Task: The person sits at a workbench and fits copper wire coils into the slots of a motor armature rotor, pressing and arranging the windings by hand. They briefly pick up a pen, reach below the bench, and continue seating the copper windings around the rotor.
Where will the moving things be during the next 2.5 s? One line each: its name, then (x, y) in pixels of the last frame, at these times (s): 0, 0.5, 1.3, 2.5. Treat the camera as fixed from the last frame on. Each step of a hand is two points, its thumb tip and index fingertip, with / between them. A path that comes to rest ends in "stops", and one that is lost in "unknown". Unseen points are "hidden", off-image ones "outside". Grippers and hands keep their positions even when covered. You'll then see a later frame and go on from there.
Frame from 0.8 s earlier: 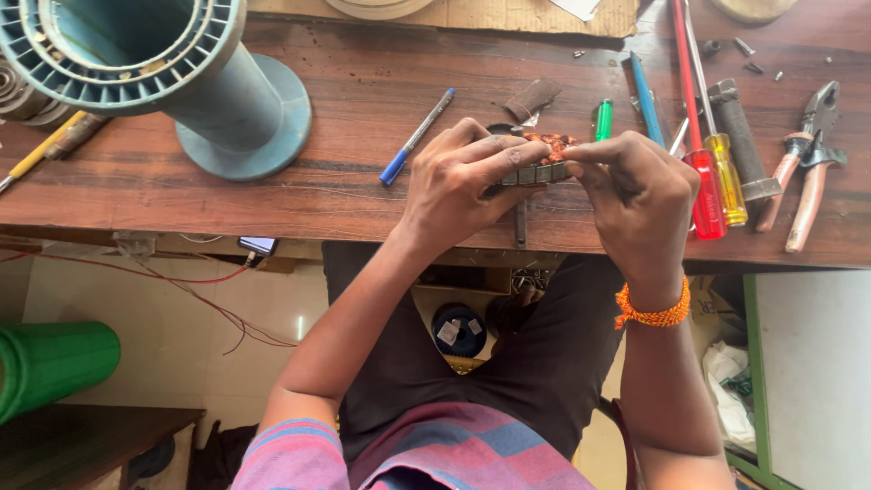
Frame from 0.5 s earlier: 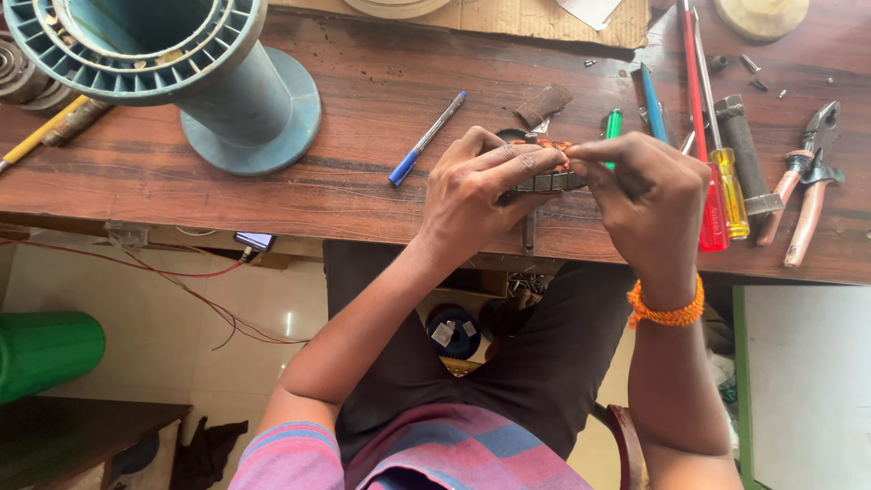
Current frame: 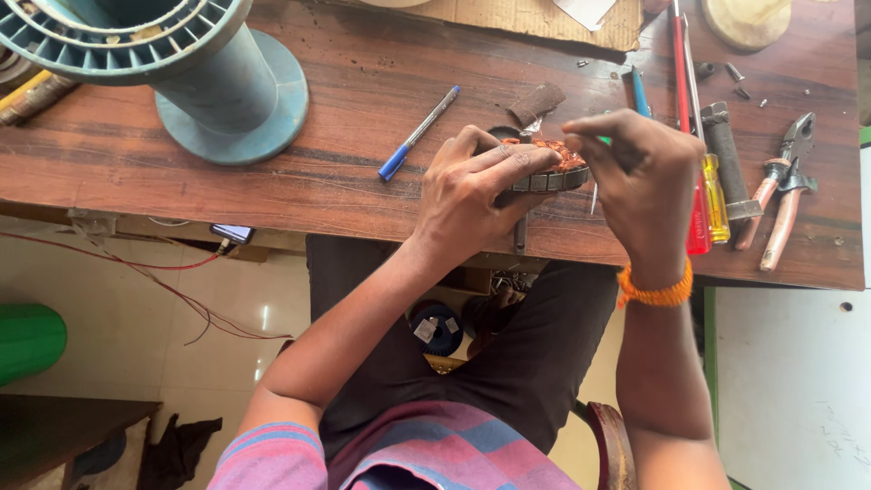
left hand: (557, 199)/(558, 151) (549, 153)/(547, 147) (537, 210)/(564, 156) (548, 199)/(550, 156)
right hand: (574, 135)/(575, 127) (566, 127)/(576, 124) (536, 205)/(542, 211) (565, 137)/(569, 131)

